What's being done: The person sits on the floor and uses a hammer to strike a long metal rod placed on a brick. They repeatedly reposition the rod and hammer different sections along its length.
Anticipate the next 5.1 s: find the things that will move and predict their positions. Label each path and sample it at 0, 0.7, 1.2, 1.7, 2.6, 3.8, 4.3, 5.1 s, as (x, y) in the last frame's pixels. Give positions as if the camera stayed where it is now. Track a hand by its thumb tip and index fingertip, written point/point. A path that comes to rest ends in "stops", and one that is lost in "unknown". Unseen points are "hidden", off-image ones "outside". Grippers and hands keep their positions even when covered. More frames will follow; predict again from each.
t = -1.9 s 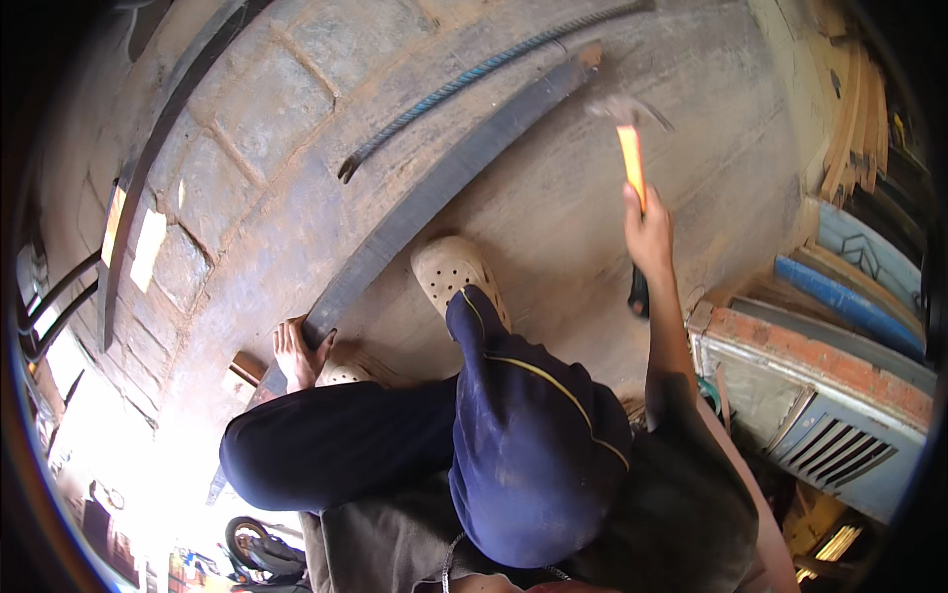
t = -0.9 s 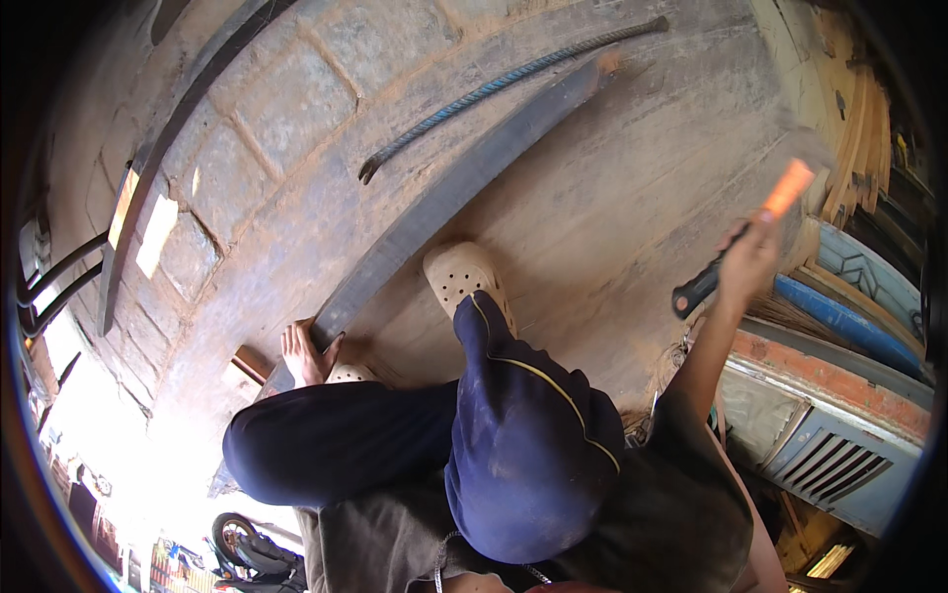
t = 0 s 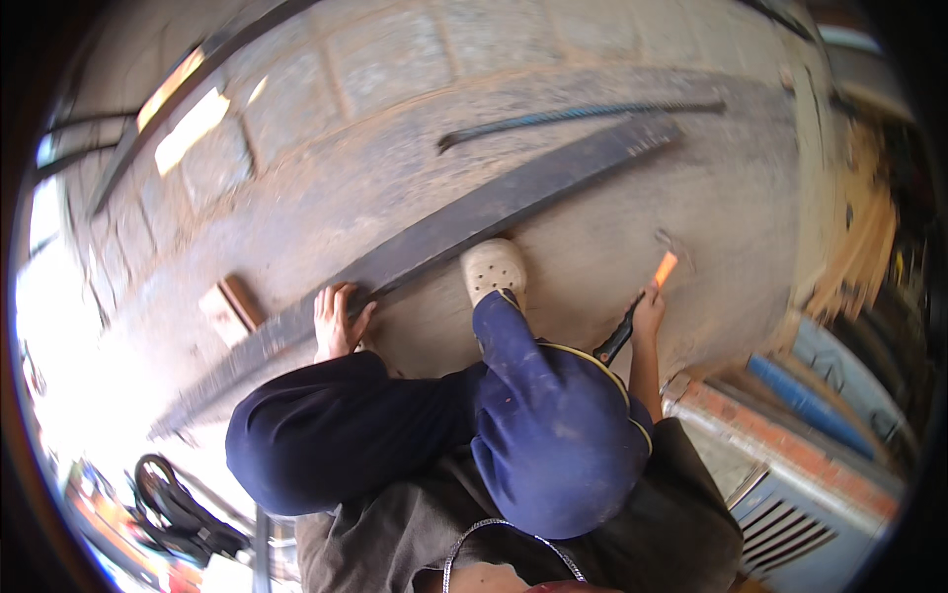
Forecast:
long dark wooden plank: (425, 245) (366, 294) (301, 338) (254, 362) (283, 311) (361, 272) (313, 284) (277, 305)
blue rebar crowbar: (588, 111) (588, 111) (588, 111) (588, 111) (588, 111) (588, 111) (588, 111) (548, 72)
left hand: (370, 306)/(353, 289) (223, 403)/(243, 394) (227, 387)/(237, 374) (216, 386)/(226, 359) (234, 356)/(238, 325) (244, 340)/(262, 319) (259, 323)/(276, 308) (315, 344)/(281, 333)
right hand: (657, 282)/(643, 294) (400, 210)/(441, 208) (427, 250)/(458, 210) (493, 264)/(527, 184) (541, 214)/(563, 176) (542, 217)/(549, 176) (562, 198)/(572, 162) (537, 80)/(539, 63)

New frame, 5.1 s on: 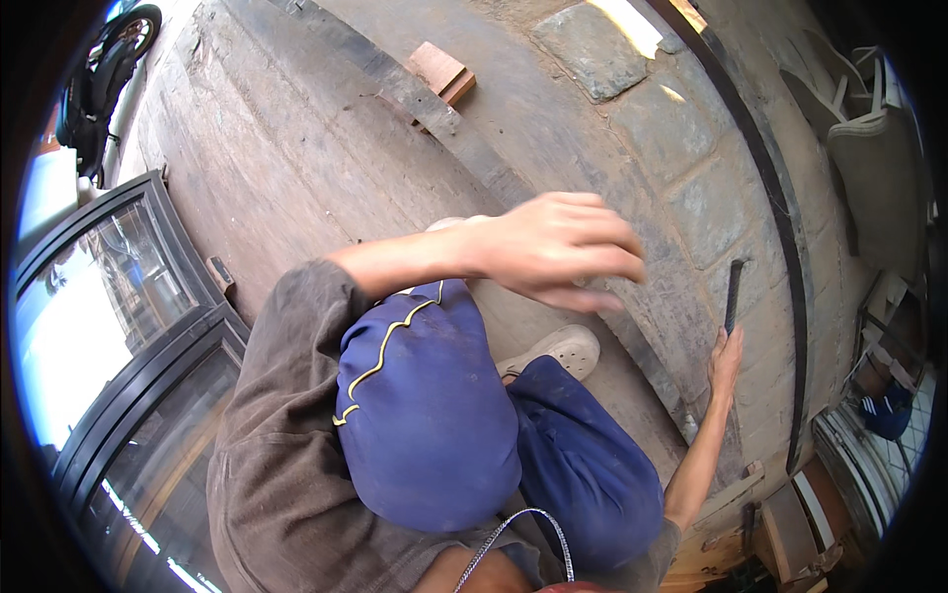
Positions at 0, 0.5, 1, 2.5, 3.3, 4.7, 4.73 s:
blue rebar crowbar: (727, 334) (614, 245) (648, 302) (585, 331) (613, 371) (560, 280) (561, 280)
left hand: (609, 302)/(631, 276) (600, 254)/(595, 241) (580, 268)/(570, 234) (613, 365)/(627, 335) (595, 371)/(640, 294) (600, 336)/(632, 285) (600, 336)/(632, 285)
right hand: (721, 329)/(730, 324) (632, 295)/(655, 282) (735, 423)/(757, 417) (694, 492)/(724, 512) (660, 459)/(714, 401) (633, 389)/(676, 350) (631, 388)/(672, 350)

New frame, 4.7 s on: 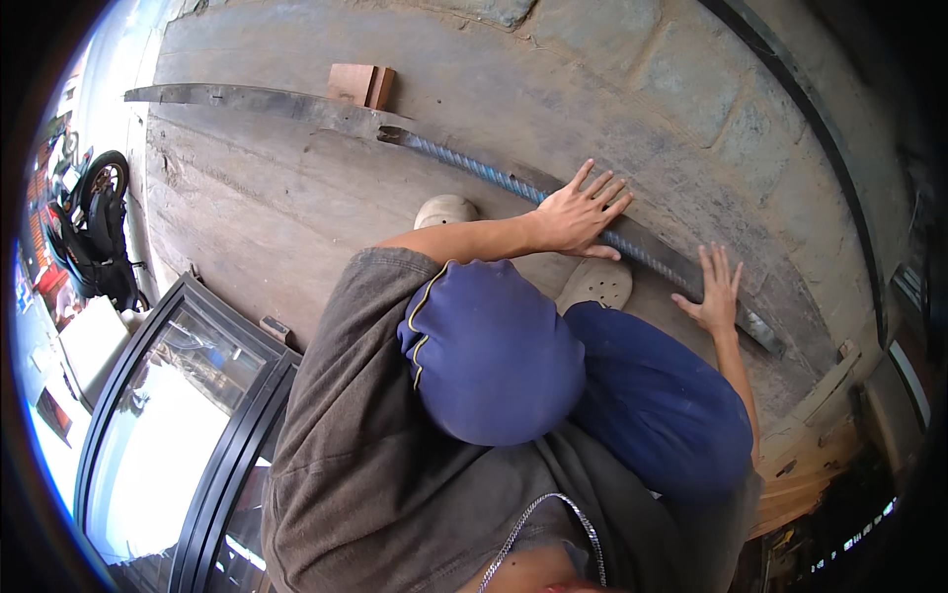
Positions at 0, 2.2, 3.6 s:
blue rebar crowbar: (566, 212) (699, 316) (666, 290)
left hand: (616, 257)/(631, 193) (731, 415)/(747, 372) (661, 293)/(680, 242)

